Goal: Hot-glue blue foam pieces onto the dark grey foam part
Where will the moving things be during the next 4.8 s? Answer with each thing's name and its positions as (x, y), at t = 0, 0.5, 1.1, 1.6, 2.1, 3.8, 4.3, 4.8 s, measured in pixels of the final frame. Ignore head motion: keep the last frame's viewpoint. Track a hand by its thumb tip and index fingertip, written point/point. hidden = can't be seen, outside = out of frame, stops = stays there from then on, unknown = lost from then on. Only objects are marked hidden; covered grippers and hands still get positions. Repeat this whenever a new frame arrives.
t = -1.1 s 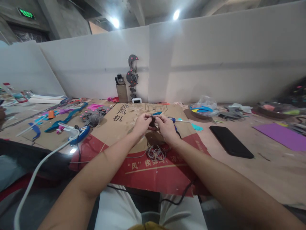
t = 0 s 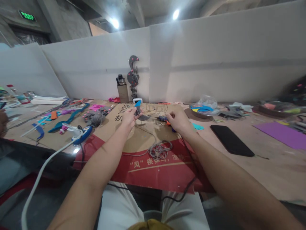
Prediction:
blue foam crescent wrapped in grey yarn: (138, 109) (143, 111) (145, 115) (145, 115) (145, 115) (145, 115) (145, 112) (146, 112)
blue hot glue gun: (165, 119) (164, 115) (162, 110) (161, 110) hidden hidden (163, 110) (168, 117)
left hand: (137, 108)/(139, 109) (142, 110)/(144, 109) (145, 112)/(146, 112) (145, 112)/(145, 111) (145, 112)/(145, 111) (146, 111)/(145, 111) (144, 109)/(142, 109) (146, 110)/(145, 110)

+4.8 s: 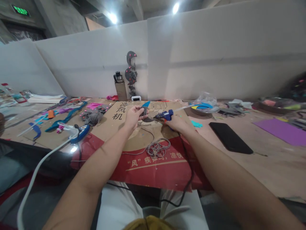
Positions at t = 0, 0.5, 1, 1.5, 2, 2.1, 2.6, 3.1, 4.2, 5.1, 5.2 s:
blue foam crescent wrapped in grey yarn: (144, 110) (145, 112) (152, 114) (152, 114) (151, 115) (151, 115) (151, 115) (153, 115) stops
blue hot glue gun: (166, 115) (169, 116) (173, 118) (173, 118) (173, 118) (173, 118) (173, 118) hidden hidden hidden hidden
left hand: (144, 108)/(143, 108) (147, 109)/(144, 109) (153, 112)/(151, 111) (151, 111)/(150, 110) (151, 111)/(150, 110) (151, 110)/(149, 110) (150, 110)/(149, 110) (152, 111)/(150, 111) stops
right hand: (164, 122)/(167, 122) (156, 115)/(158, 116) (154, 117)/(155, 118) (154, 117)/(155, 116) (156, 116)/(151, 114) (156, 116)/(150, 114) (154, 116)/(154, 116) (157, 112)/(158, 112) stops

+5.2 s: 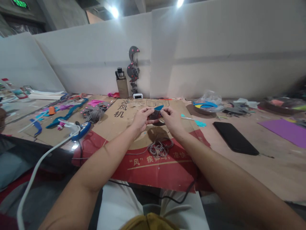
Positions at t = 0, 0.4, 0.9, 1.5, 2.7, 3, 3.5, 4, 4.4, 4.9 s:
blue foam crescent wrapped in grey yarn: (156, 114) (155, 113) (155, 113) (156, 113) (157, 112) (156, 112) (156, 112) (156, 114) (155, 114) (145, 108)
left hand: (154, 110)/(153, 110) (153, 109)/(152, 110) (152, 109)/(152, 110) (153, 110)/(153, 110) (155, 111)/(153, 109) (154, 110)/(150, 110) (157, 114)/(157, 112) (155, 111)/(154, 110) (154, 110)/(153, 110) (141, 104)/(142, 104)

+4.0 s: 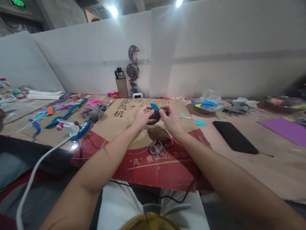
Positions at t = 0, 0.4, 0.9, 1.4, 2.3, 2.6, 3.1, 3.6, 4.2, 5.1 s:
blue foam crescent wrapped in grey yarn: (155, 113) (154, 114) (145, 108) (148, 107) (145, 106) (145, 106) (145, 106) (144, 105) (145, 105) (153, 109)
blue hot glue gun: hidden hidden hidden (169, 116) (164, 104) (162, 105) (161, 106) (163, 105) (170, 103) (176, 117)
left hand: (154, 111)/(154, 109) (154, 109)/(153, 110) (141, 104)/(142, 104) (143, 104)/(144, 103) (144, 104)/(142, 106) (145, 105)/(145, 105) (145, 104)/(144, 105) (143, 104)/(143, 104) (143, 103)/(142, 104) (151, 108)/(152, 107)
right hand: (160, 111)/(161, 109) (160, 110)/(159, 110) (160, 112)/(159, 116) (169, 121)/(171, 120) (158, 111)/(159, 113) (158, 113)/(158, 110) (158, 113)/(157, 110) (159, 112)/(158, 108) (163, 110)/(164, 111) (153, 113)/(159, 111)

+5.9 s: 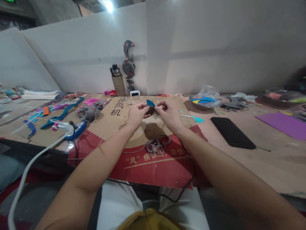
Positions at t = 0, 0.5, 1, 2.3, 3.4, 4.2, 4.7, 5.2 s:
left hand: (151, 106)/(149, 106) (152, 108)/(151, 108) (152, 107)/(151, 108) (153, 111)/(152, 110) (151, 107)/(149, 107) (157, 111)/(152, 108) (153, 109)/(151, 106) (149, 105)/(150, 105)
right hand: (156, 107)/(157, 107) (157, 106)/(155, 107) (158, 106)/(157, 109) (154, 109)/(154, 113) (155, 108)/(153, 109) (156, 107)/(155, 107) (156, 109)/(149, 107) (156, 113)/(147, 106)

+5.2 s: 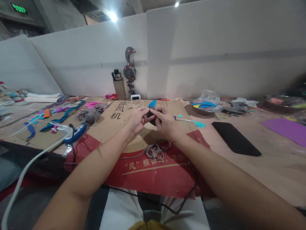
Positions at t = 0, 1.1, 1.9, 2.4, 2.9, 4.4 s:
blue foam crescent wrapped in grey yarn: (151, 112) (135, 104) (139, 110) (140, 111) stops
blue hot glue gun: (174, 118) (165, 116) (159, 106) (158, 110) stops
left hand: (150, 108)/(150, 109) (134, 103)/(136, 102) (139, 107)/(139, 107) (141, 108)/(141, 109) stops
right hand: (157, 117)/(147, 110) (165, 120)/(166, 120) (154, 113)/(154, 111) (152, 115)/(153, 113) stops

